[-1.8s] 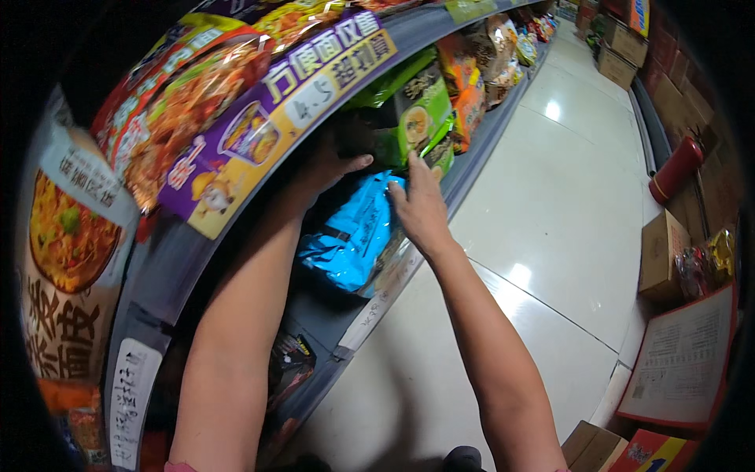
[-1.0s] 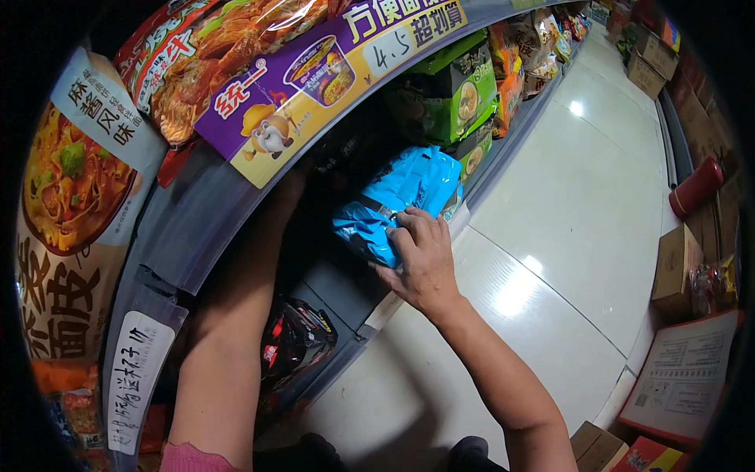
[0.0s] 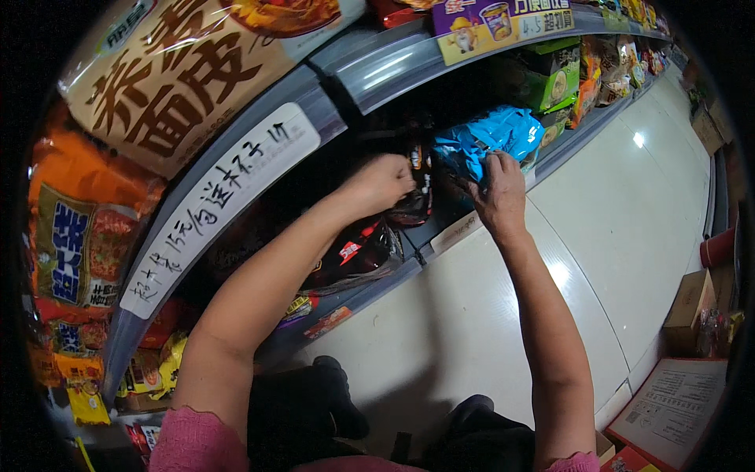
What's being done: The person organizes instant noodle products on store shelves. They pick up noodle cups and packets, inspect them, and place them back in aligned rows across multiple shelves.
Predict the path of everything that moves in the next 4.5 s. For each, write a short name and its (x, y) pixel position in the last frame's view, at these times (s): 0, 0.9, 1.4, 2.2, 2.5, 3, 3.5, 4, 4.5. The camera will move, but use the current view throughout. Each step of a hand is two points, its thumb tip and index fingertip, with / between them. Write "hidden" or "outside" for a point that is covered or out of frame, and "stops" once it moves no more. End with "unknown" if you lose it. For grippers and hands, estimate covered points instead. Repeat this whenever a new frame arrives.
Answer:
black noodle multipack: (354, 250) (349, 240) (347, 242) (335, 253) (339, 253) (331, 254) (326, 255) (330, 258) (335, 252)
black noodle multipack: (407, 186) (398, 182) (404, 182) (400, 190) (414, 187) (388, 176) stops
left hand: (414, 184)/(404, 188) (321, 280)/(307, 209) (327, 277)/(300, 223) (314, 269)/(295, 218) (334, 228)/(324, 194) (382, 189)/(376, 129) (213, 272)/(207, 266) (205, 260)/(210, 254) (207, 249)/(211, 244)
right hand: (469, 183)/(484, 159) (423, 193)/(417, 178) (425, 142)/(431, 140) (419, 173)/(428, 168) (426, 226)/(453, 192) (375, 260)/(377, 216) (367, 268)/(370, 218) (366, 270)/(374, 220) (364, 271)/(377, 220)

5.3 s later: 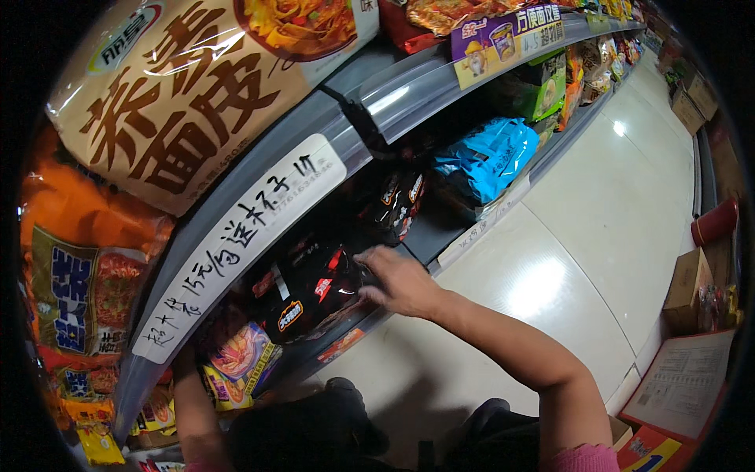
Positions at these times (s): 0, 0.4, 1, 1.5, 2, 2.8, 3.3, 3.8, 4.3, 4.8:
light blue noodle multipack: (487, 162) (487, 162) (487, 162) (492, 150) (470, 163) (486, 165) stops
black noodle multipack: (310, 289) (327, 286) (311, 306) stops
black noodle multipack: (393, 203) (398, 191) (383, 221) (395, 219) (414, 222) (394, 240) stops
purple noodle pack: (239, 358) (263, 362) hidden hidden hidden hidden hidden hidden hidden hidden
left hand: (192, 316)/(189, 310) (318, 296)/(310, 261) (309, 277)/(303, 264) (381, 235)/(373, 232) (404, 261)/(398, 210) (404, 268)/(404, 204) (402, 266)/(399, 208) (400, 336)/(413, 277) outside/(402, 447) outside/(444, 418)
right hand: (366, 293)/(359, 251) (386, 228)/(386, 217) (343, 284)/(346, 270) (449, 163)/(456, 160) (483, 159)/(496, 136) (471, 214)/(502, 178) (455, 301)/(461, 289) (473, 446)/(478, 441) outside outside

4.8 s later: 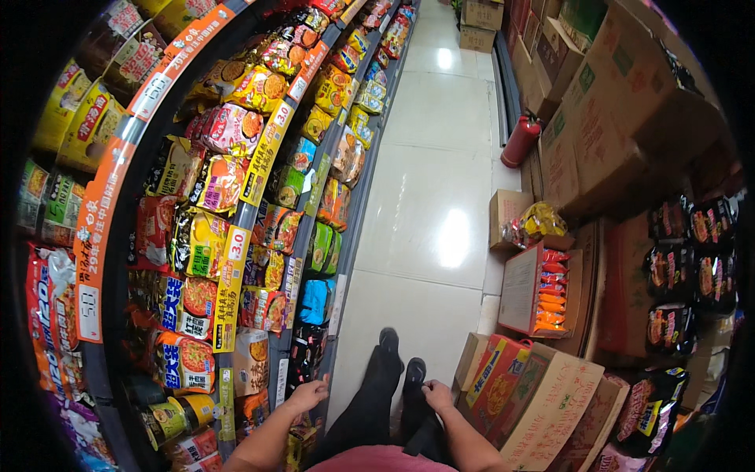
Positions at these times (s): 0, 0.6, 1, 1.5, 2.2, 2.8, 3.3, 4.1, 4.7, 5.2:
left hand: (326, 395)/(324, 386) (309, 351)/(308, 349) (343, 314)/(341, 308) (429, 391)/(426, 390) (345, 383)/(334, 383) (232, 358)/(215, 354) (241, 366)/(228, 358) (204, 264)/(178, 258) (203, 278)/(184, 274) (101, 337)/(89, 332)
right hand: (421, 387)/(425, 384) (488, 355)/(491, 350) (519, 287)/(518, 303) (476, 179)/(476, 182) (409, 225)/(407, 227) (321, 226)/(330, 227) (174, 242)/(160, 233) (187, 211)/(187, 205) (199, 210)/(204, 201) (125, 166)/(98, 172)

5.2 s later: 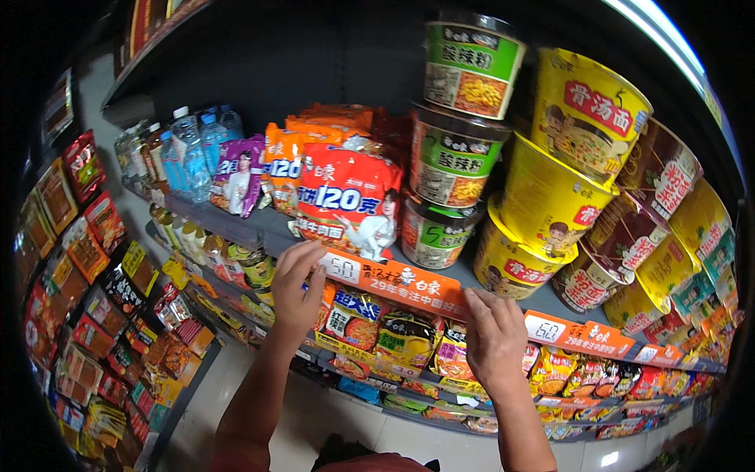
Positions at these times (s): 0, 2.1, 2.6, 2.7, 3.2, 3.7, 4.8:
left hand: (321, 267)/(324, 251) (356, 286)/(363, 278) (507, 320)/(521, 302) (508, 316)/(519, 300) (504, 306)/(505, 302) (491, 300)/(493, 298) (518, 314)/(518, 310)
right hand: (474, 318)/(471, 291) (532, 334)/(536, 318) (615, 346)/(624, 328) (611, 342)/(620, 324) (608, 329)/(613, 330) (601, 329)/(607, 329) (614, 336)/(617, 333)

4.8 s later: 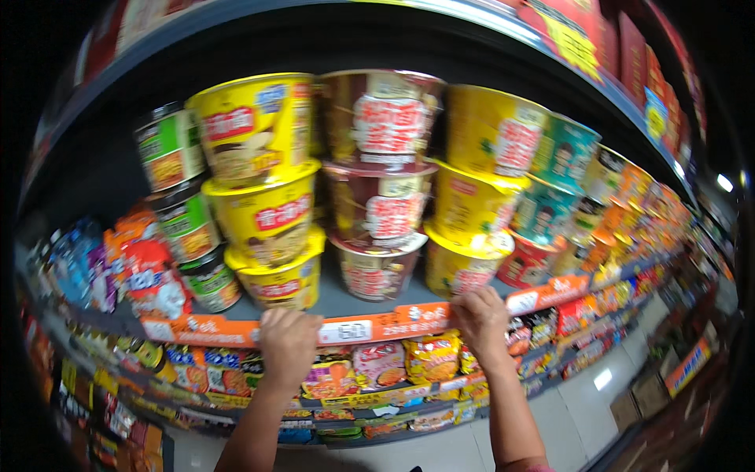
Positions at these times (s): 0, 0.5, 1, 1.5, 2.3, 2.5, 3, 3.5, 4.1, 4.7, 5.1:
left hand: (317, 326)/(315, 322) (314, 324)/(313, 321) (327, 328)/(328, 320) (491, 304)/(494, 293) (493, 305)/(495, 297) (558, 295)/(562, 290) (595, 289)/(597, 283) (587, 293)/(589, 286) (601, 323)/(604, 308) (586, 317)/(581, 292) (587, 320)/(581, 297)
right hand: (458, 306)/(458, 302) (456, 305)/(458, 302) (568, 293)/(569, 292) (581, 283)/(583, 283) (605, 275)/(606, 271) (613, 272)/(614, 266) (612, 271)/(614, 270) (606, 315)/(607, 313) (598, 306)/(601, 288) (598, 309)/(597, 290) (611, 304)/(618, 293)

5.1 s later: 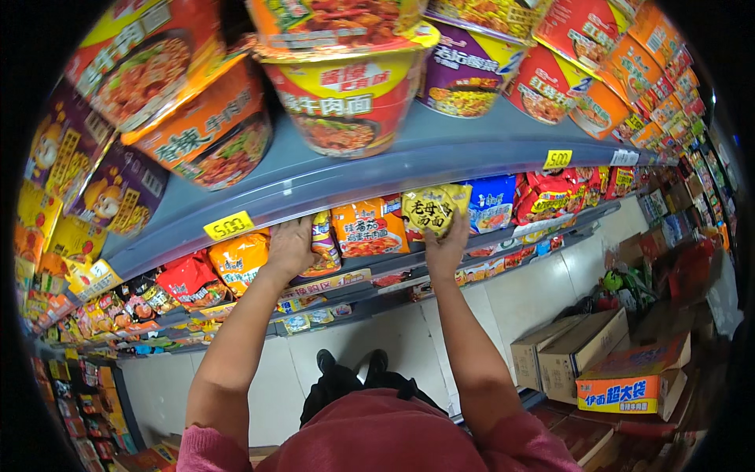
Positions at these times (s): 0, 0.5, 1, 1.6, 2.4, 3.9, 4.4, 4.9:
left hand: (319, 262)/(310, 213) (367, 249)/(362, 197) (404, 238)/(404, 188) (421, 209)/(399, 180) (471, 239)/(464, 206) (547, 205)/(549, 168) (556, 189)/(554, 167) (539, 174)/(538, 155)
right hand: (426, 229)/(454, 208) (408, 215)/(432, 189) (416, 223)/(425, 194) (453, 222)/(453, 188) (504, 180)/(511, 159) (560, 184)/(575, 165) (559, 178)/(571, 158) (564, 197)/(574, 168)

